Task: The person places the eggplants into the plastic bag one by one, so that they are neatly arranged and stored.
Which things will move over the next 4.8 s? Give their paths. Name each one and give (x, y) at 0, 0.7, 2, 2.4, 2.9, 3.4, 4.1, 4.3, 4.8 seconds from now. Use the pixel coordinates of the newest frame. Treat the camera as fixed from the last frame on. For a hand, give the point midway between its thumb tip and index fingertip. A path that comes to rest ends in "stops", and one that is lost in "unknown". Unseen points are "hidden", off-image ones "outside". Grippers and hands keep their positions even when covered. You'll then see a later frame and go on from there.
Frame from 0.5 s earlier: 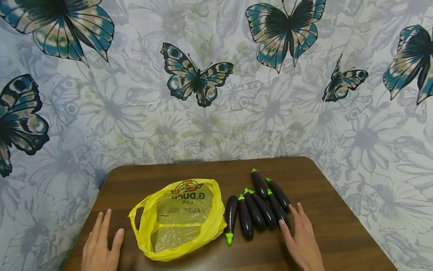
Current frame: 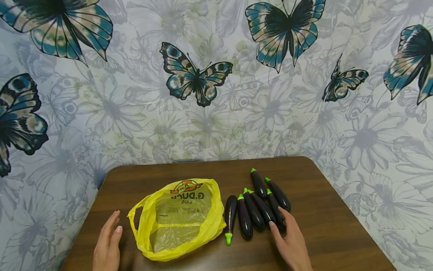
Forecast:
dark purple eggplant: (244, 219) (244, 219) (243, 214) (242, 214) (242, 213) (242, 211) (243, 209) (244, 208) (244, 200)
left hand: (116, 218) (132, 221) (146, 222) stops
right hand: (275, 216) (256, 222) (246, 225) (247, 226) (248, 225) (248, 225) (251, 224) (252, 223) (252, 217)

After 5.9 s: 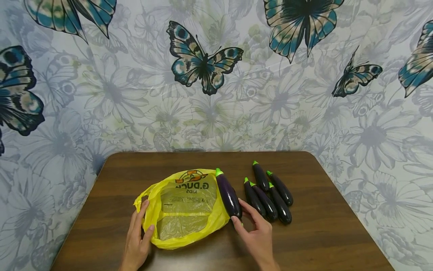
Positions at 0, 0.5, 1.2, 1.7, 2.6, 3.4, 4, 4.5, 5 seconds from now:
dark purple eggplant: (228, 195) (219, 199) (207, 201) (201, 205) (165, 220) stops
right hand: (236, 211) (224, 209) (212, 209) (208, 214) (206, 216) (213, 210) (230, 202) (236, 207) (237, 209)

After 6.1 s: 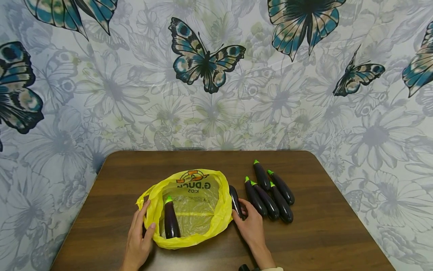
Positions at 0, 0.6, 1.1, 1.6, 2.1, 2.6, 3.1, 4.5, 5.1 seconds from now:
dark purple eggplant: (236, 204) (237, 204) (238, 197) (234, 191) (215, 191) (193, 207) (193, 207) (187, 209) (177, 215)
right hand: (235, 207) (237, 206) (240, 201) (236, 196) (216, 195) (198, 198) (193, 204) (189, 213) (178, 222)

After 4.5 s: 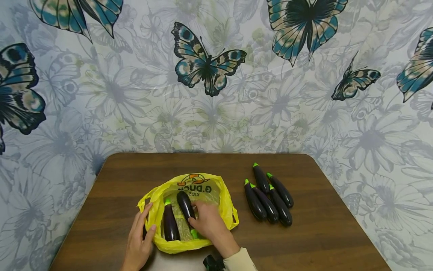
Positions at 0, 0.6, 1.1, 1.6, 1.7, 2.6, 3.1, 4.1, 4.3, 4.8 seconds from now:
dark purple eggplant: (187, 211) (177, 217) stops
dark purple eggplant: (255, 202) (255, 202) (255, 202) (255, 202) (255, 202) (250, 199) (247, 201) (248, 198) (246, 195) (231, 196)
right hand: (190, 215) (179, 223) (198, 209) (234, 204) (239, 204) (255, 210) (254, 212) (254, 209) (253, 208) (239, 211)

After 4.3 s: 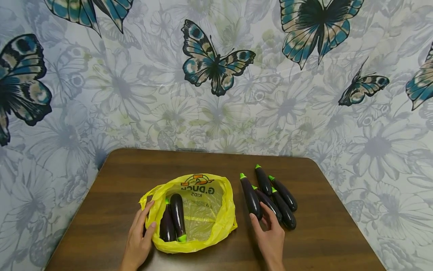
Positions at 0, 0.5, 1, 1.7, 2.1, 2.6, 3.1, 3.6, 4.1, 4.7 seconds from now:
dark purple eggplant: (251, 197) (236, 198) (213, 203) (196, 207) (193, 210) (189, 214) (187, 217) stops
right hand: (256, 210) (242, 213) (219, 215) (198, 215) (195, 218) (191, 226) (187, 229) (187, 229) (191, 223) (205, 212)

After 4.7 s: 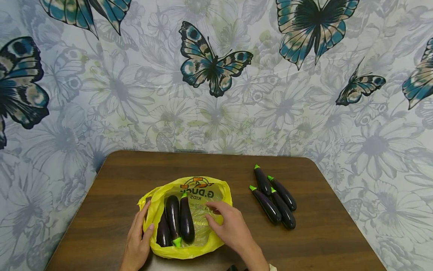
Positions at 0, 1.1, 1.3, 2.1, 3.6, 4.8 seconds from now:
right hand: (204, 213) (234, 205) (239, 204) (259, 205) (263, 207) (264, 208)

